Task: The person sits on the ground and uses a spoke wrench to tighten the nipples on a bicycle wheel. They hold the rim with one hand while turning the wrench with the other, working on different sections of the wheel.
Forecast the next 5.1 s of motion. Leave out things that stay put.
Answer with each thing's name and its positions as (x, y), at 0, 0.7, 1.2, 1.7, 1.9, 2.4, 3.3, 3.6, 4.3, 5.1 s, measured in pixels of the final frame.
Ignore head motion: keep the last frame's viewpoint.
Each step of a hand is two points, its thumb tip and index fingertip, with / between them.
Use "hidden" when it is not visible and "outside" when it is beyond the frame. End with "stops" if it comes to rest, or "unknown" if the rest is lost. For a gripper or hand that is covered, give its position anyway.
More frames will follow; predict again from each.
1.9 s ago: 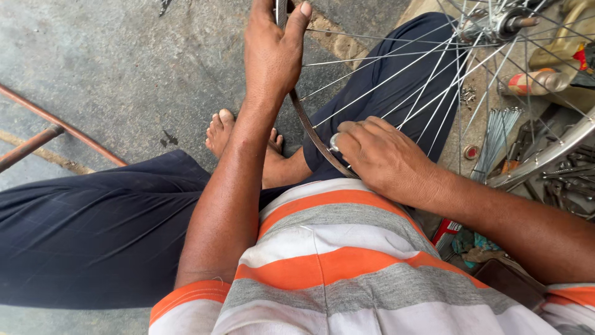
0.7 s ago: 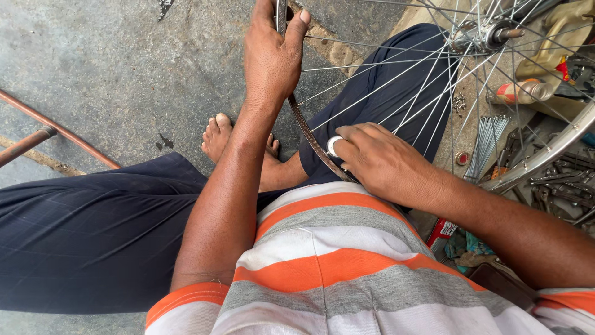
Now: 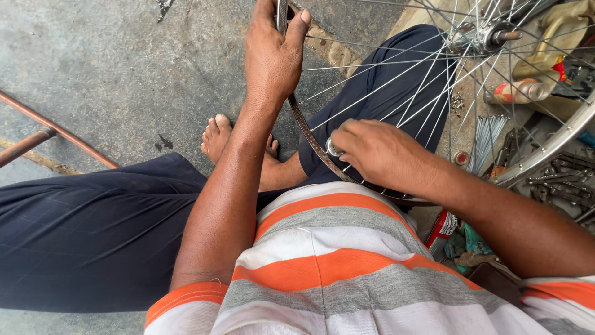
round metal spoke wrench: (334, 146) (336, 149) (334, 147) (335, 148) (334, 149) (332, 151) (335, 152) (334, 150) (333, 151) (332, 133)
right hand: (341, 162)/(342, 145) (341, 152)/(344, 137) (343, 161)/(341, 147) (341, 163)/(329, 134) (331, 150)/(338, 143) (339, 146)/(337, 138) (337, 153)/(339, 131) (341, 164)/(327, 137) (341, 149)/(338, 133) (345, 150)/(346, 145)

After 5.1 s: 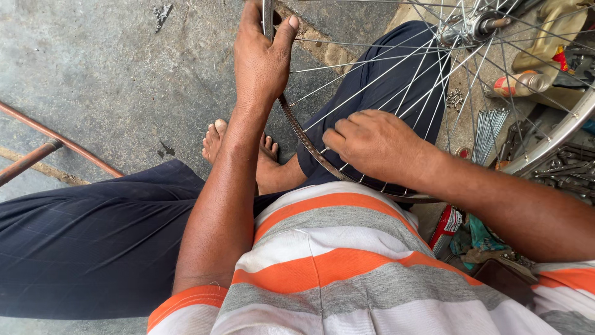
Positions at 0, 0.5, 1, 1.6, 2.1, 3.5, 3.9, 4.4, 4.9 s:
spoked bicycle wheel: (466, 28) (462, 27) (455, 27) (456, 27) (456, 24) (453, 26) stops
round metal spoke wrench: (323, 131) (321, 118) (306, 126) stops
left hand: (293, 21)/(275, 10) (290, 19)/(271, 6) (290, 17)/(268, 4) stops
right hand: (338, 147)/(339, 141) (326, 119)/(322, 107) (314, 134)/(306, 119) (318, 126)/(308, 108) (317, 135)/(310, 116) (311, 145)/(306, 123) (311, 143)/(307, 125) (314, 142)/(308, 123) (315, 134)/(309, 112)

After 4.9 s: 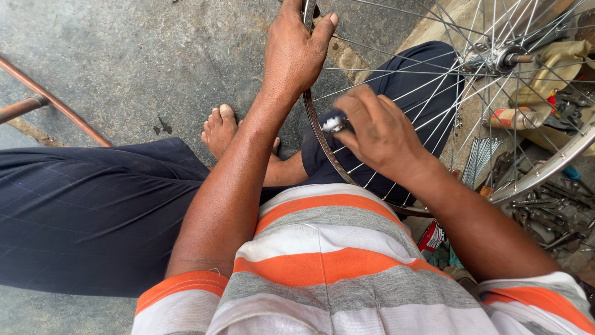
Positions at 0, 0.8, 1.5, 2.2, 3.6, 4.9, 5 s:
round metal spoke wrench: (333, 124) (331, 132) (347, 121) (335, 135) (342, 134) (333, 140) (336, 137)
left hand: (332, 17)/outside (332, 14)/(314, 8) (330, 15)/outside (330, 17)/outside (335, 19)/(317, 1) stops
right hand: (337, 133)/(340, 110) (338, 153)/(336, 128) (354, 132)/(349, 123) (339, 144)/(339, 122) (346, 151)/(348, 133) (342, 133)/(341, 127) (340, 140)/(342, 128)

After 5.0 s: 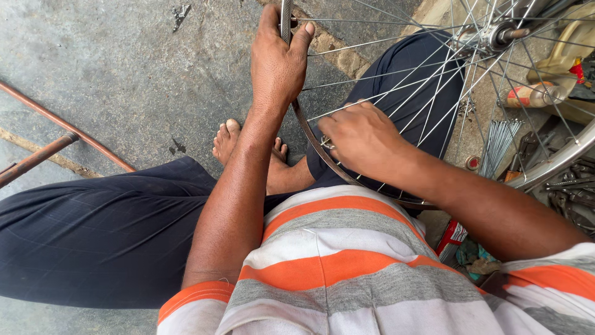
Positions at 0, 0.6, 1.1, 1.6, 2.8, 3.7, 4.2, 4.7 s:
spoked bicycle wheel: (483, 38) (484, 38) (480, 40) (476, 35) (470, 36) stops
right hand: (333, 144)/(332, 133) (331, 154)/(319, 127) (330, 144)/(325, 127) (345, 158)/(339, 147) (329, 151)/(329, 133) (331, 149)/(328, 131) (332, 152)/(331, 135) (326, 157)/(328, 134)

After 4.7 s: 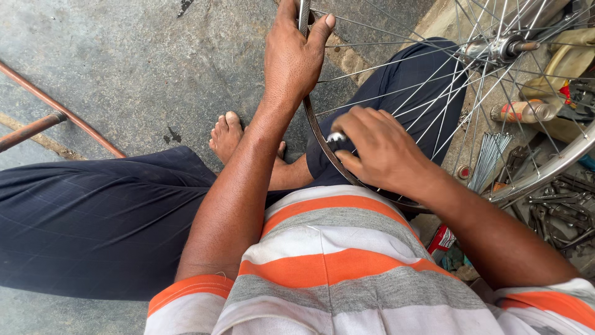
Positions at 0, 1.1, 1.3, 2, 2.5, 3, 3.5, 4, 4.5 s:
round metal spoke wrench: (337, 138) (342, 148) (351, 156) (342, 136) (338, 134) (340, 138) (337, 138) stops
left hand: (330, 17)/(307, 4) (325, 13)/(311, 17) (323, 15)/(307, 13) (326, 17)/(308, 7) (327, 19)/(308, 5) (329, 19)/(311, 10) (330, 19)/(313, 8) (331, 21)/(313, 15) (333, 20)/(313, 15)
right hand: (336, 154)/(342, 131) (344, 164)/(344, 147) (352, 167)/(357, 154) (339, 129)/(338, 124) (342, 145)/(343, 133) (341, 153)/(345, 132) (344, 141)/(340, 126) (344, 139)/(339, 125) (341, 148)/(341, 125)

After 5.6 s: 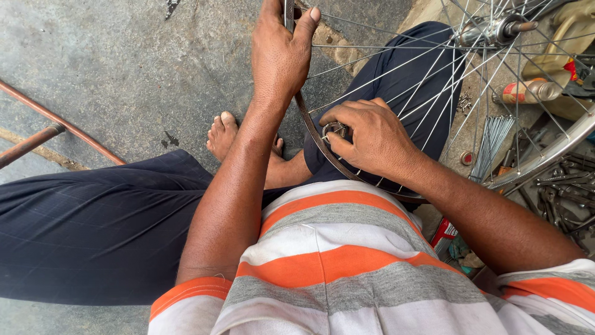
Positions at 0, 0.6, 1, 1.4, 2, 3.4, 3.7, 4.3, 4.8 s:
spoked bicycle wheel: (486, 32) (488, 27) (489, 28) (489, 30) (489, 13) (477, 47) (471, 49) (477, 51) (475, 60)
round metal spoke wrench: (334, 131) (331, 129) (329, 135) (330, 133) (343, 145) (327, 131) (322, 132) (327, 130) (328, 135)
left hand: (313, 11)/outside (313, 12)/outside (314, 11)/(296, 1) (316, 9)/(298, 1) (314, 3)/(305, 9) (323, 18)/(314, 12) (323, 19)/(314, 12) (325, 24)/(316, 14) (326, 28)/(317, 18)
right hand: (333, 137)/(328, 124) (337, 146)/(335, 131) (335, 135)/(325, 114) (339, 143)/(335, 127) (357, 159)/(357, 150) (336, 125)/(328, 112) (329, 151)/(330, 135) (330, 147)/(332, 129) (331, 144)/(325, 125)

